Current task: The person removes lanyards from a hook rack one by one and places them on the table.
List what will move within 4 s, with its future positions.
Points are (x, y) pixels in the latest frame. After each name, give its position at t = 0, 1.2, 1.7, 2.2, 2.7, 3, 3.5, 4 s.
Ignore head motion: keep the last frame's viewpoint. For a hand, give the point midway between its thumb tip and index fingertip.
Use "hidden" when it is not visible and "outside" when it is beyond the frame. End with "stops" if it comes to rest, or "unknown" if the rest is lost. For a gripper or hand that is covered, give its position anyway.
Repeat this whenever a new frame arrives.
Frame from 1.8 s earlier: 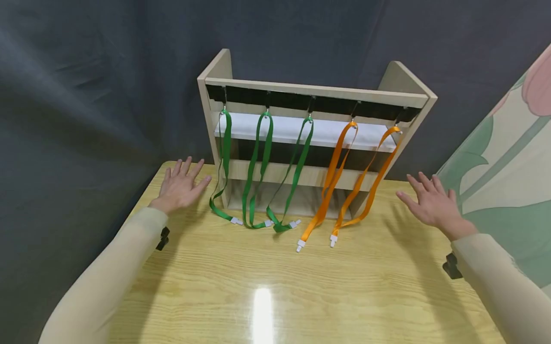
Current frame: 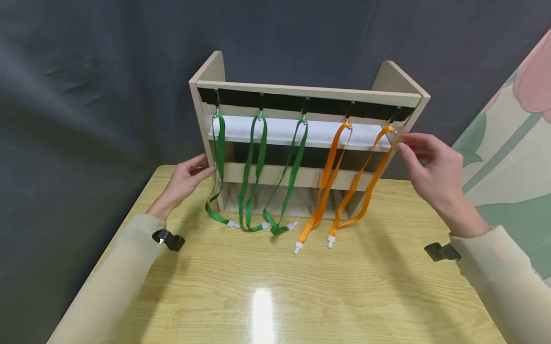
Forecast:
orange lanyard: (368, 189) (370, 188) (370, 187) (369, 187) (372, 186) (381, 186) (396, 187) (412, 183)
right hand: (408, 142) (400, 137) (398, 138) (401, 138) (410, 137) (425, 136) (450, 131) (477, 126)

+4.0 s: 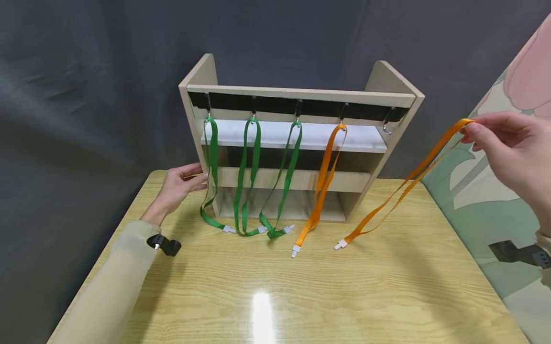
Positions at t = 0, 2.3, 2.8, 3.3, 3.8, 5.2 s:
orange lanyard: (408, 183) hidden hidden (457, 203) (445, 224) (415, 251)

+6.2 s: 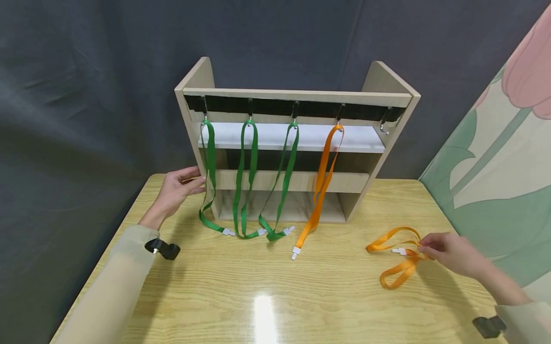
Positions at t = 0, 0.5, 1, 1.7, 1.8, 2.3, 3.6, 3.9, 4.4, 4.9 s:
right hand: (425, 250) (420, 259) (431, 258) (427, 250) (419, 238) (390, 201) (353, 145) (346, 140) (345, 140) (351, 138)

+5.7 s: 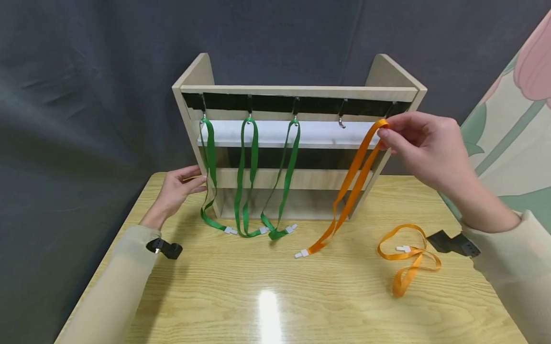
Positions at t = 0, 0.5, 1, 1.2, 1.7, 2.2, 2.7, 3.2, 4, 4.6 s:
orange lanyard: (350, 189) (363, 186) (386, 175) (390, 173) (404, 164) (405, 175) (408, 186) (401, 212) (397, 258) (389, 286)
right hand: (388, 135) (411, 127) (439, 115) (446, 109) (465, 93) (459, 116) (454, 146) (450, 176) (459, 223) (449, 241)

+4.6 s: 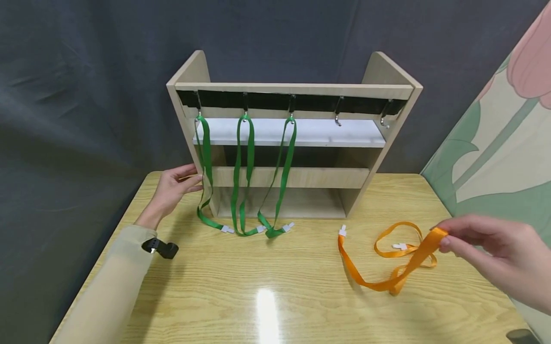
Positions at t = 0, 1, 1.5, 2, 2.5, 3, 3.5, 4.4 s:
orange lanyard: (386, 284) (372, 270) (360, 260) (359, 260) (357, 260) (359, 262) stops
right hand: (445, 238) (391, 216) (377, 207) (372, 208) (366, 212) (363, 222) (362, 228) (360, 229)

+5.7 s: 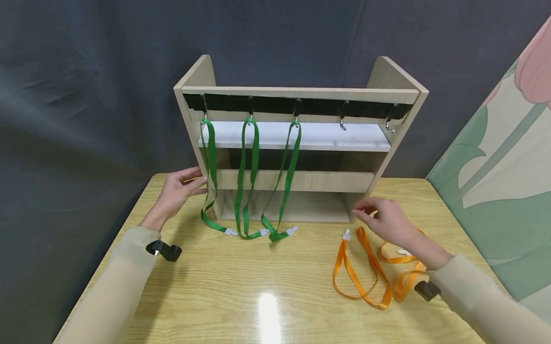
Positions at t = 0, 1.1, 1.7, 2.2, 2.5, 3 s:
green lanyard: (286, 183) (286, 183) (286, 183) (289, 182) (289, 181) (303, 175)
right hand: (359, 212) (307, 156) (301, 135) (306, 128) (309, 126) (328, 110)

